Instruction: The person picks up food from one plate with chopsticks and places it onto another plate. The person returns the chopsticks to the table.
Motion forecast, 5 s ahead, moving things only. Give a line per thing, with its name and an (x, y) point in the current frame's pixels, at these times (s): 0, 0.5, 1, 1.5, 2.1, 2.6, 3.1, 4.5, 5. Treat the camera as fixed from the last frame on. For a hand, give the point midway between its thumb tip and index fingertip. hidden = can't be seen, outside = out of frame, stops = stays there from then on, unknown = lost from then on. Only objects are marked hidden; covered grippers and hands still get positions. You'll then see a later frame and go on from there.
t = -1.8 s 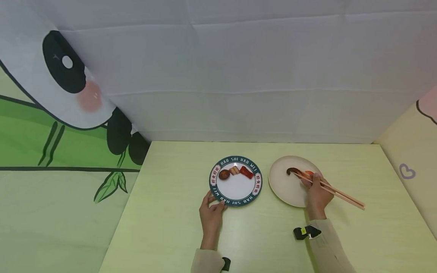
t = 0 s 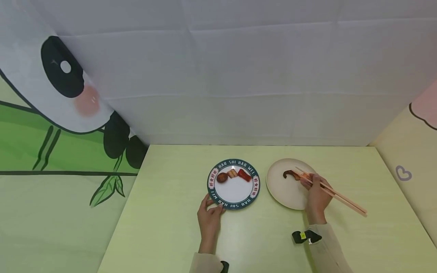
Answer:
pair of wooden chopsticks: (330, 191) (325, 190) (316, 191) (310, 190) (304, 190) (298, 190) (296, 191) (290, 190) (285, 189)
right hand: (306, 172) (299, 172) (290, 173) (283, 174) (277, 175) (271, 177) (269, 178) (263, 178) (259, 178)

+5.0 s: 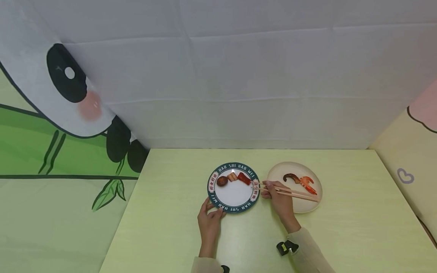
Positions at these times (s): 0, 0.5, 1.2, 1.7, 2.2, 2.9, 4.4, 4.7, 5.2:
pair of wooden chopsticks: (285, 192) (281, 188) (276, 187) (275, 187) (275, 186) (281, 188) (287, 191) stops

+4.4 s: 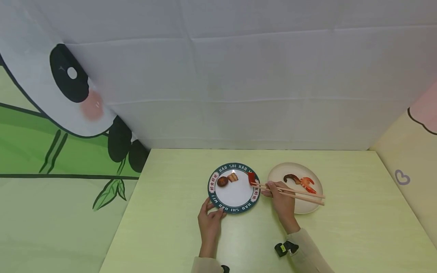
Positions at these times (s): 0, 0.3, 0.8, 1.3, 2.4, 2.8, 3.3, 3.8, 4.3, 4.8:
pair of wooden chopsticks: (287, 192) (289, 193) (289, 193) (292, 195) (299, 197) (303, 198) (308, 199) (312, 200) (315, 202) (317, 204)
red rectangular meat piece: (252, 179) (252, 180) (252, 181) (253, 181) (260, 181) (262, 180) (267, 179) (270, 179) (273, 181) (274, 182)
right hand: (262, 182) (262, 182) (262, 183) (265, 184) (272, 185) (275, 185) (280, 185) (283, 186) (286, 187) (287, 189)

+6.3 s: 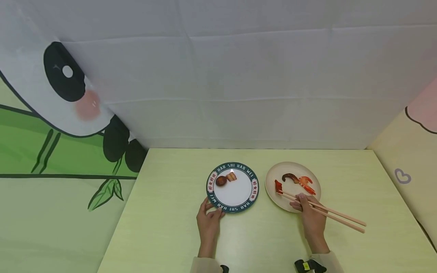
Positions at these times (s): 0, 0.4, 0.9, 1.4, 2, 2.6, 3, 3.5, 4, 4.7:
pair of wooden chopsticks: (322, 209) (324, 210) (326, 211) (329, 213) (331, 215) (333, 215) (334, 215) (336, 216) stops
red rectangular meat piece: (279, 187) (280, 187) (282, 187) (284, 188) (286, 189) (287, 189) (289, 189) (290, 190) stops
right hand: (292, 193) (294, 194) (295, 195) (298, 196) (300, 197) (301, 196) (303, 196) (304, 197) stops

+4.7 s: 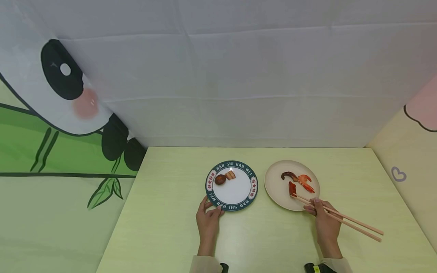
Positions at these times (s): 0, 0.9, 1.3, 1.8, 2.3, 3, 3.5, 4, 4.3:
pair of wooden chopsticks: (337, 215) (339, 216) (339, 217) (342, 217) (343, 218) (344, 219) stops

